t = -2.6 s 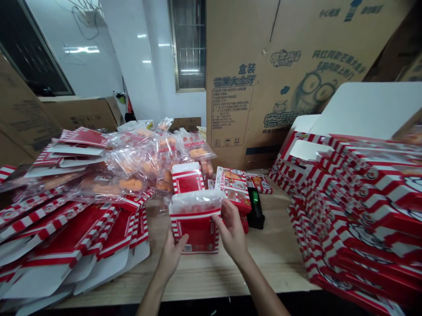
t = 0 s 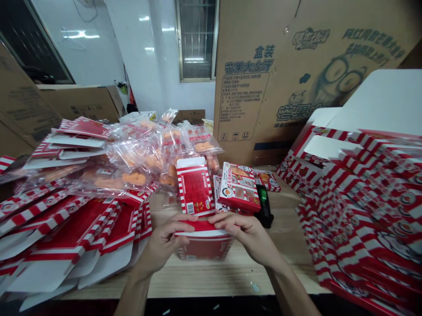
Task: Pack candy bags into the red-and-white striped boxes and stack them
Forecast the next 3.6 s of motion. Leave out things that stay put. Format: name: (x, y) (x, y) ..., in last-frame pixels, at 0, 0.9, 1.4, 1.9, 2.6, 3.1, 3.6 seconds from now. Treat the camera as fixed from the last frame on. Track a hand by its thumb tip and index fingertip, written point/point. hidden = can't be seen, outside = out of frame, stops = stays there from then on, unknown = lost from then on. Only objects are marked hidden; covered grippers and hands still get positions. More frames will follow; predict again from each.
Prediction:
red-and-white striped candy box: (204, 238) (206, 237) (216, 237) (217, 235) (223, 232) (229, 252) (237, 183)
left hand: (188, 235)/(192, 234) (193, 231)/(192, 232) (202, 232)/(203, 233) (203, 231)/(205, 231) (214, 239)/(222, 230) (218, 272)/(247, 253) (190, 193)/(189, 189)
right hand: (223, 227)/(216, 231) (221, 246)/(215, 238) (266, 203)/(266, 210) (268, 218)/(264, 221) (238, 225)/(256, 203) (265, 248)/(236, 232) (250, 187)/(251, 177)

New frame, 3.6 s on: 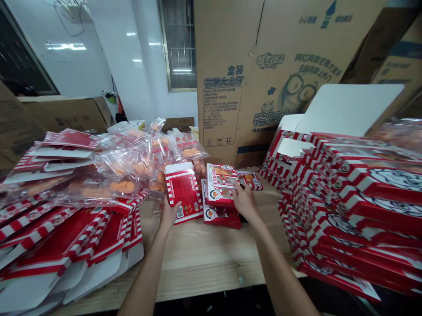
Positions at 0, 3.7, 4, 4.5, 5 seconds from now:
red-and-white striped candy box: (183, 193) hidden hidden hidden (209, 229)
right hand: (233, 186)/(234, 177) (251, 212)/(250, 218) (264, 216)/(258, 222) unknown

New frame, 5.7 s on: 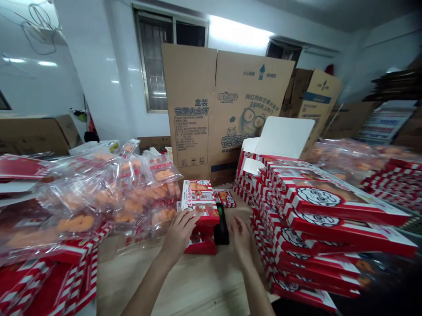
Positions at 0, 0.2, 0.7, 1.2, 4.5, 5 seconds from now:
red-and-white striped candy box: (199, 201) (201, 198) (201, 197) (206, 212) (230, 180) (230, 180)
red-and-white striped candy box: (224, 198) (224, 197) (222, 181) (234, 159) hidden hidden
black tape dispenser: (222, 225) (222, 225) (222, 225) (222, 225) (239, 257) (226, 237)
clear bag of orange candy: hidden hidden hidden hidden (200, 201) (193, 207)
left hand: (194, 221)/(201, 214) (196, 221)/(200, 213) (195, 216)/(199, 214) (199, 219)/(200, 218) (218, 222)/(216, 211) (195, 219)/(195, 219)
right hand: (233, 214)/(232, 215) (233, 197)/(235, 197) (226, 179)/(232, 175) (238, 165)/(242, 161) (240, 279)/(249, 272) (230, 256)/(237, 250)

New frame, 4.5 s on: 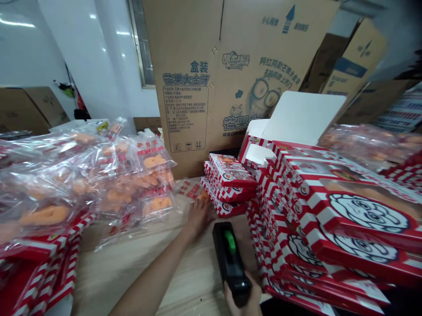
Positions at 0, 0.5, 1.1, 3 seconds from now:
black tape dispenser: (231, 259) (218, 234) (215, 224) (234, 275)
clear bag of orange candy: (193, 190) (184, 198) (115, 120) hidden
stack of open striped boxes: (326, 228) (326, 228) (326, 228) (359, 265)
left hand: (211, 214)/(210, 202) (186, 211)/(186, 211) (59, 113)/(61, 112) (293, 211)/(281, 188)
right hand: (229, 279)/(241, 269) (221, 253)/(230, 245) (217, 237)/(228, 232) unknown

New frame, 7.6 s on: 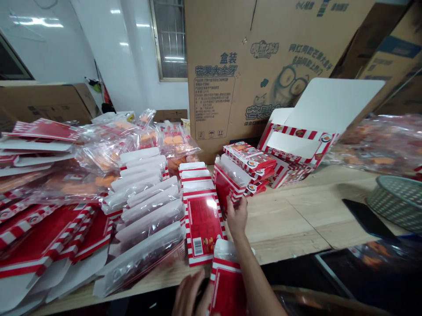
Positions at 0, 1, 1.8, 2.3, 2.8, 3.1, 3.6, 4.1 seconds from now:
red-and-white striped candy box: (229, 183) (227, 257) (210, 201) (207, 231) (206, 223) (209, 225) stops
red-and-white striped candy box: (142, 261) (142, 261) (142, 261) (142, 261) (153, 289) (152, 244) (133, 247) (115, 258)
left hand: (212, 296)/(207, 269) (198, 221)/(197, 209) (208, 230)/(215, 219) unknown
right hand: (229, 197)/(233, 194) (231, 256)/(237, 239) (212, 195)/(218, 182) (215, 223)/(226, 206) (192, 245)/(189, 230) (198, 234)/(193, 223) (181, 239)/(175, 228) (176, 236)/(176, 237)

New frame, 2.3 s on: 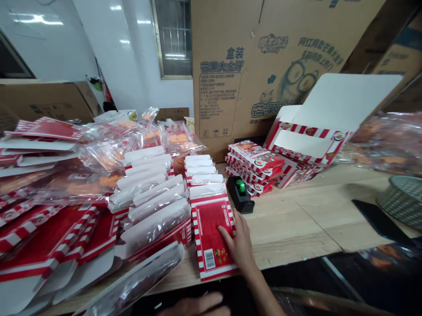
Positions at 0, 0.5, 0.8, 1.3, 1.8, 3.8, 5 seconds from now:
red-and-white striped candy box: (135, 283) (156, 297) (154, 252) hidden hidden (176, 262) (119, 255)
right hand: (221, 224)/(232, 206) (198, 247)/(195, 231) (205, 235)/(200, 224) (190, 242)/(184, 231) (185, 240)/(186, 240) (248, 196)/(245, 198) (171, 236)/(201, 209)

